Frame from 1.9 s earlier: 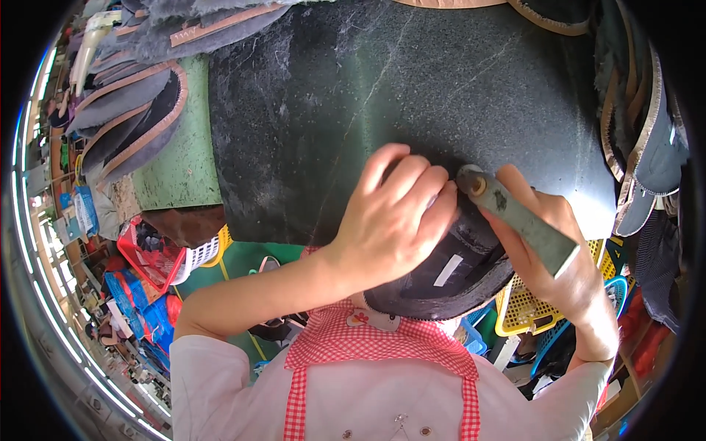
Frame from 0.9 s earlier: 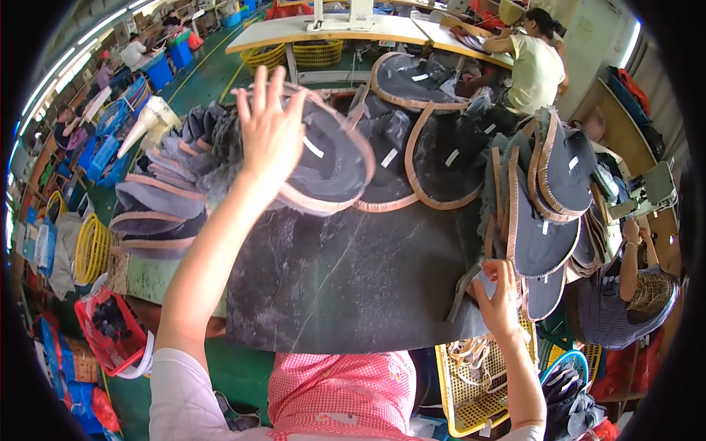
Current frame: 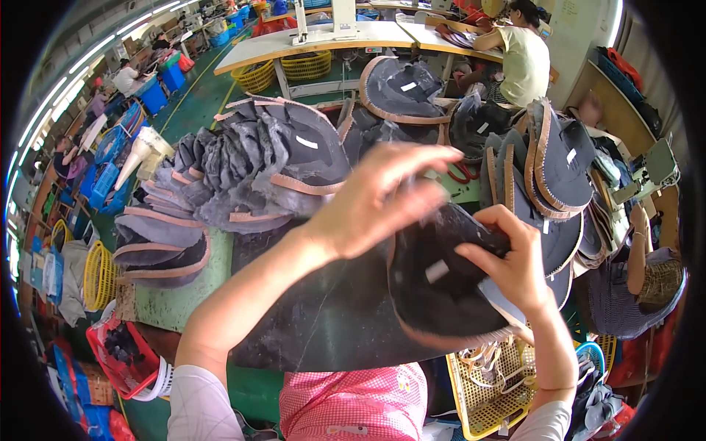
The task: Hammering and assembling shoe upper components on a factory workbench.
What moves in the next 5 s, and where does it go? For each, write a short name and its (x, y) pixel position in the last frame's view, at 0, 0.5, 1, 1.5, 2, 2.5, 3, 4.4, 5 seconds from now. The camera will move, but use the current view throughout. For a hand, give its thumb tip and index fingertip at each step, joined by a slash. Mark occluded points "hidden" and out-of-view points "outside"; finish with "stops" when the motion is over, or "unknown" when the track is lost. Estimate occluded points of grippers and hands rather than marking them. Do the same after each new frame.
metal hammer with wooden handle: (505, 309) (477, 299) (440, 375) (438, 379) (444, 365) (435, 359) (445, 336) (437, 348) (432, 333)
black shoe upper with tan trim: (447, 273) (388, 373) (387, 372) (389, 369) (389, 365) (386, 366) (389, 366) stops
left hand: (437, 203)/(447, 178) (374, 343)/(390, 317) (369, 345)/(398, 332) (392, 332)/(395, 326) (388, 332)/(387, 326) (381, 335)/(382, 330) (375, 342)/(383, 334) (377, 348)/(378, 340) (378, 348)/(377, 341)
right hand: (460, 255)/(474, 230) (486, 305)/(491, 288) (424, 378)/(429, 367) (419, 379)/(425, 368) (425, 370)/(428, 358) (420, 362)/(417, 344) (420, 344)/(424, 335) (414, 346)/(414, 335) (411, 342)/(413, 330)

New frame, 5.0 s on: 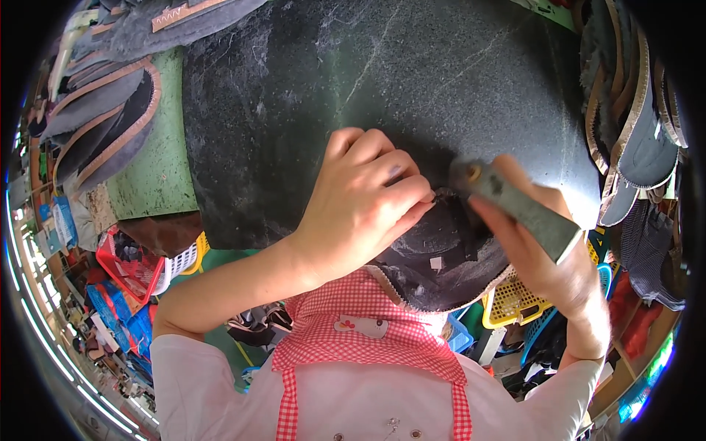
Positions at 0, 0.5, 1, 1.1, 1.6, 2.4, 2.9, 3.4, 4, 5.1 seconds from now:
metal hammer with wooden handle: (514, 206) (525, 226) (518, 221) (508, 224) (540, 214) (492, 194) (499, 190) (497, 193) (495, 216) (465, 244)
black shoe upper with tan trim: (436, 256) (432, 259) (432, 242) (434, 237) (436, 241) (413, 267) (409, 270) (413, 275) (409, 247) (406, 247)
left hand: (418, 207)/(420, 196) (419, 204)/(421, 185) (442, 155)/(435, 147) (439, 158)/(428, 149) (415, 204)/(412, 180) (413, 216)/(419, 187) (414, 210)/(416, 197) (412, 208)/(407, 213) (403, 184)/(408, 163) (407, 182)/(421, 164)
right hand: (480, 214)/(486, 192) (490, 233)/(495, 196) (490, 223)/(497, 199) (484, 220)/(495, 205) (495, 213)/(526, 198) (449, 214)/(476, 198) (444, 217)/(469, 194) (444, 222)/(463, 187) (464, 226)/(486, 199) (444, 254)/(464, 222)

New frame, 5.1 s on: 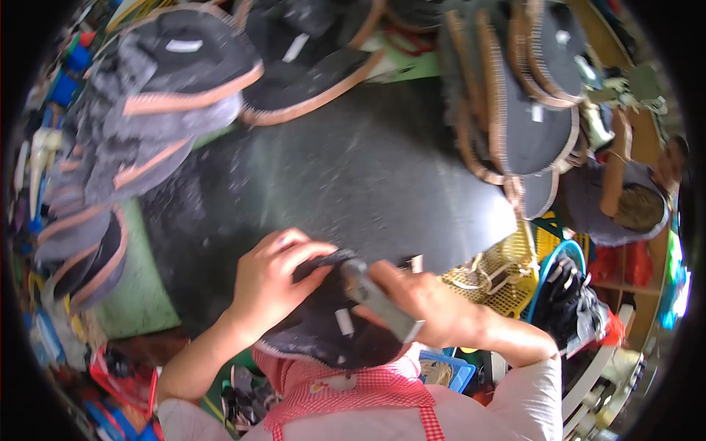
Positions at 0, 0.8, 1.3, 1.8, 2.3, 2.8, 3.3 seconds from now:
metal hammer with wooden handle: (379, 300) (415, 261) (432, 218) (416, 234) (383, 257) (397, 243) (361, 262)
black shoe upper with tan trim: (336, 316) (342, 315) (344, 315) (343, 316) (340, 321) (332, 327) (328, 330)
left hand: (323, 269)/(327, 252) (328, 269)/(328, 257) (328, 269)/(329, 259) (321, 276)/(322, 267) (307, 284)/(308, 272) (301, 291)/(300, 282) (288, 292)/(287, 280)
right hand: (364, 313)/(374, 284) (394, 276)/(393, 261) (387, 256)/(380, 218) (388, 251)/(378, 221) (360, 273)/(346, 253) (358, 277)/(352, 246) (343, 288)/(334, 271)

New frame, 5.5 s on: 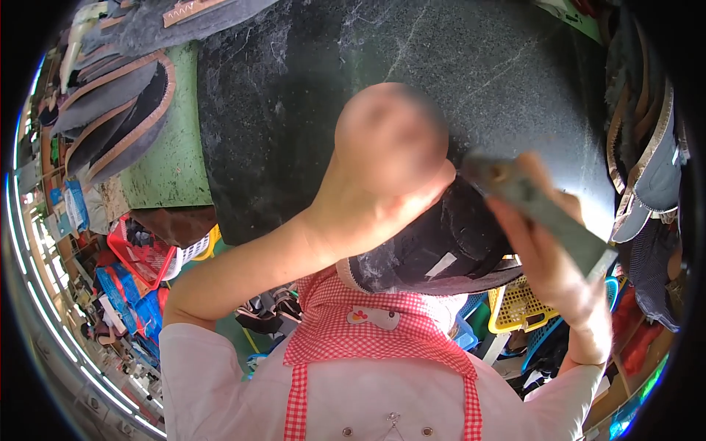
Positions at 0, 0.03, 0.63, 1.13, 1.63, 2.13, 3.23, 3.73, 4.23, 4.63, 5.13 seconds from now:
metal hammer with wooden handle: (537, 213) (527, 213) (532, 210) (543, 206) (519, 213) (574, 166) (594, 178) stops
black shoe upper with tan trim: (436, 251) (437, 250) (440, 249) (443, 249) (441, 252) (433, 274) outside outside hidden hidden hidden
left hand: (433, 182)/(439, 176) (433, 185)/(440, 177) (430, 190)/(433, 179) (430, 189)/(432, 181) (436, 203)/(433, 191) (450, 226)/(467, 212) outside unknown
right hand: (491, 213)/(495, 161) (491, 214)/(495, 162) (496, 209)/(503, 194) (505, 204)/(513, 183) (501, 220)/(505, 186) (565, 175)/(577, 160) unknown

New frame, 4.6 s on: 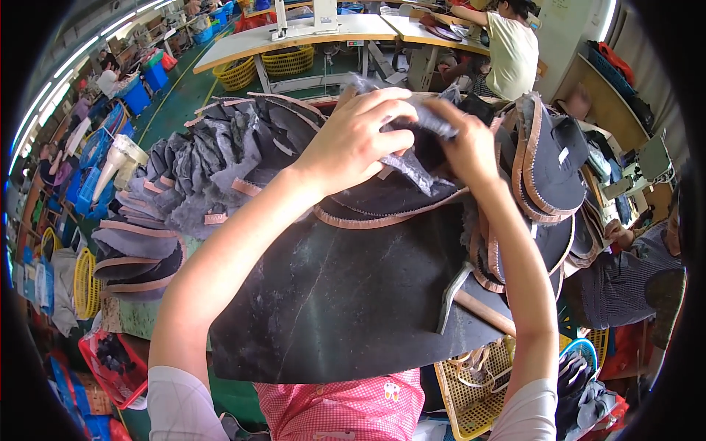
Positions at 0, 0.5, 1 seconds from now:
black shoe upper with tan trim: (406, 141) (354, 147) (375, 361)
left hand: (386, 153)/(389, 148) (312, 166)/(334, 146) (359, 314)/(380, 274)
right hand: (439, 129)/(435, 100) (418, 128)/(407, 104) (431, 184)/(427, 175)

